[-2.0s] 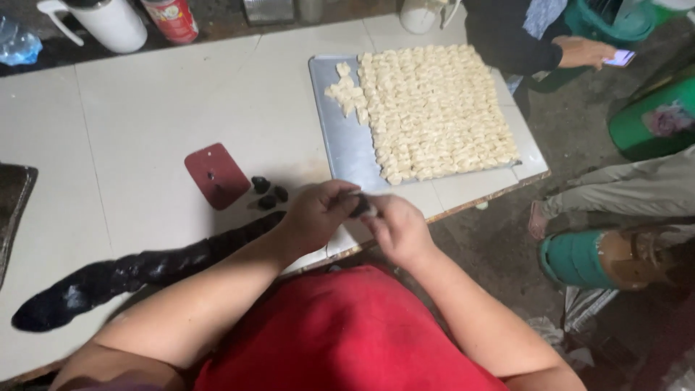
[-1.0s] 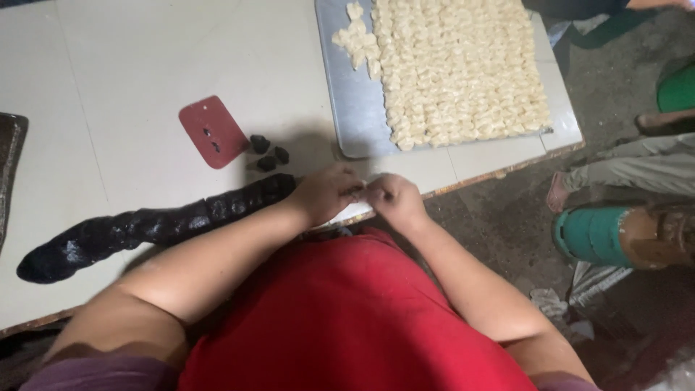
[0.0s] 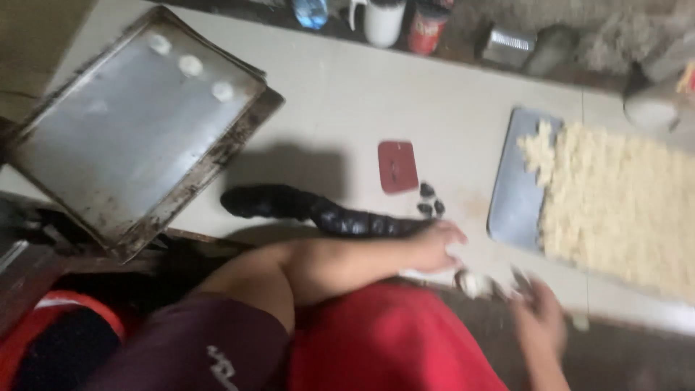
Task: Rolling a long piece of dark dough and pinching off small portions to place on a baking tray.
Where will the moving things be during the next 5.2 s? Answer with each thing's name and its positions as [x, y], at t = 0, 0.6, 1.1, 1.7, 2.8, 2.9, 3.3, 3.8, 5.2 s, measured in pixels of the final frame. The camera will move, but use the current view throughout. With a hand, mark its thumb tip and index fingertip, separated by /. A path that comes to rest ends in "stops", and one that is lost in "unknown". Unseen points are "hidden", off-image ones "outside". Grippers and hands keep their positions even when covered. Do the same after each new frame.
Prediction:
white filled dough ball: [474, 283] [459, 263] [461, 244] [260, 197] [76, 78] [84, 82] hidden hidden hidden
left hand: [468, 256]/[472, 239] [451, 268]/[462, 264] [460, 237]/[468, 241] [273, 191]/[279, 185] [117, 100]/[117, 83] [152, 109]/[151, 93] [210, 127]/[195, 108] [307, 187]/[306, 180] [443, 209]/[440, 209]
right hand: [509, 287]/[518, 275] [495, 276]/[498, 270] [444, 280]/[486, 247] [266, 223]/[271, 170] [375, 260]/[394, 245] [384, 258]/[401, 242] [421, 200]/[434, 179] [420, 214]/[420, 202] [448, 228]/[451, 216]

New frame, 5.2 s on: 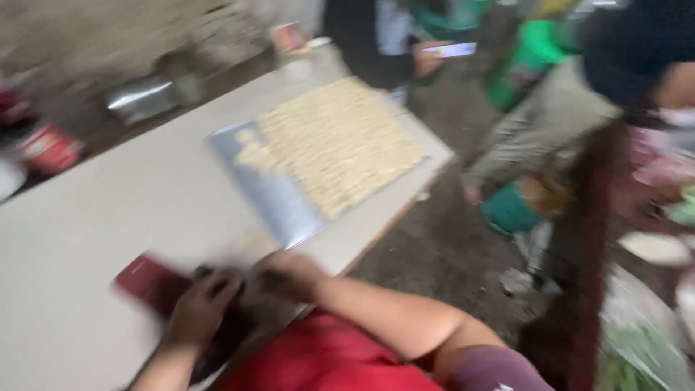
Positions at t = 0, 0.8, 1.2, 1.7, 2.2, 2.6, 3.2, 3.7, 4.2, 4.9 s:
white dough piece: [248, 138] [248, 138] [248, 138] [248, 138] [248, 138] [248, 138] [284, 200] [318, 259] hidden hidden
small dark dough portion: hidden [309, 249] [335, 224] [373, 261] [326, 258] [388, 290] [404, 298] [417, 305] [379, 292] [344, 276]
left hand: [241, 281]/[243, 278] [187, 267]/[180, 262] [217, 253]/[213, 240] [317, 231]/[321, 218] [318, 264]/[316, 256] [216, 269]/[214, 260] [246, 136]/[249, 130] [318, 256]/[320, 250] [345, 256]/[345, 227] [313, 285]/[313, 265]
right hand: [262, 286]/[257, 274] [312, 233]/[306, 240] [339, 209]/[328, 213] [378, 249]/[365, 250] [331, 251]/[323, 242] [384, 275]/[382, 272] [446, 324]/[443, 320] [416, 293]/[412, 287] [378, 300]/[371, 277] [319, 282]/[309, 267]

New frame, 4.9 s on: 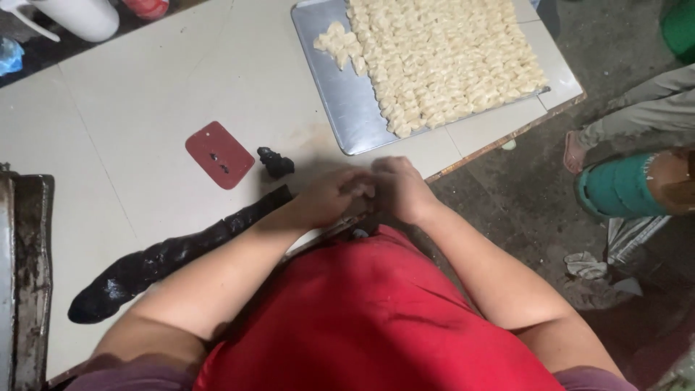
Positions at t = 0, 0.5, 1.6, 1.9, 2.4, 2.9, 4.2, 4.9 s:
white dough piece: hidden [378, 163] [383, 171] [384, 172] [385, 173] [386, 174] outside hidden
small dark dough portion: [403, 192] [375, 169] hidden hidden hidden hidden hidden hidden
left hand: [368, 193]/[373, 173] [364, 169]/[363, 145] [380, 168]/[382, 164] [380, 181]/[382, 176] [374, 171]/[376, 174] [382, 177]/[384, 164] outside unknown
right hand: [374, 192]/[368, 174] [381, 172]/[375, 148] [386, 190]/[382, 175] [385, 179]/[383, 166] [380, 184]/[381, 173] [402, 163]/[404, 150] [292, 210]/[302, 199] [301, 231]/[312, 211]

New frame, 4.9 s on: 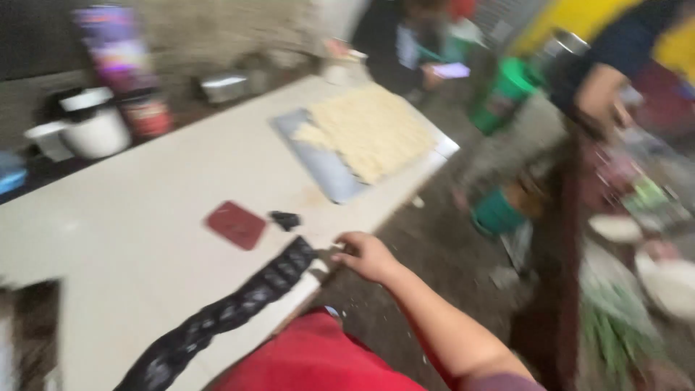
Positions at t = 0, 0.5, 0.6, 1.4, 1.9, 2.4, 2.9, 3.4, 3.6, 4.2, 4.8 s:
small dark dough portion: hidden hidden hidden [324, 248] [341, 227] [354, 214] [361, 211] [368, 209] [371, 209] [362, 204] [368, 205]
right hand: [337, 256]/[339, 241] [366, 237]/[363, 229] [360, 229]/[358, 222] [337, 260]/[324, 234] [343, 238]/[338, 220] [348, 216]/[346, 203] [376, 225]/[365, 214] [367, 232]/[357, 225] [369, 216]/[365, 201] [363, 184]/[349, 201] [365, 199]/[361, 191]

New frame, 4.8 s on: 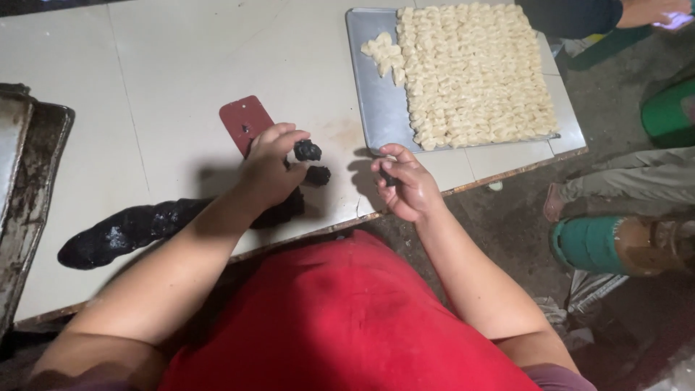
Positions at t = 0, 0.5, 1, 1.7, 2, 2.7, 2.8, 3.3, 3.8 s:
small dark dough portion: [388, 176] [409, 168] [386, 157] [390, 170] [410, 171] [434, 202] hidden hidden hidden
left hand: [304, 166]/[305, 138] [340, 167]/[348, 146] [384, 168]/[385, 153] [312, 159]/[307, 141] [344, 156]/[347, 143] [369, 144]/[372, 137] [364, 130]/[367, 122] [385, 65]/[389, 60] [387, 197]/[380, 188]
right hand: [388, 167]/[389, 155] [425, 141]/[407, 155] [398, 148]/[390, 140] [403, 159]/[388, 149] [422, 144]/[402, 159] [437, 198]/[431, 197] [441, 219]/[442, 226] [459, 289]/[459, 296] [452, 266]/[450, 268]

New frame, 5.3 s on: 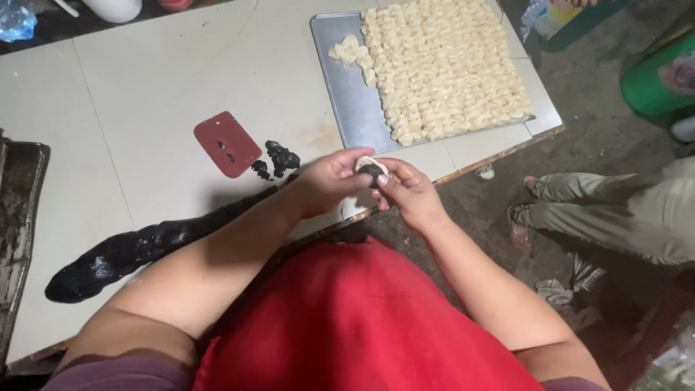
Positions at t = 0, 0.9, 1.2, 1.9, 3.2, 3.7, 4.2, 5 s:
white dough piece: [370, 166] [382, 182] [372, 182] [371, 178] outside outside hidden hidden
left hand: [370, 179]/[373, 153] [376, 172]/[374, 162] [370, 182]/[373, 180] [369, 185]/[373, 179] outside outside outside [136, 233]/[122, 205]
right hand: [379, 178]/[374, 160] [382, 194]/[388, 161] [374, 187]/[376, 177] [373, 180]/[375, 177] unknown

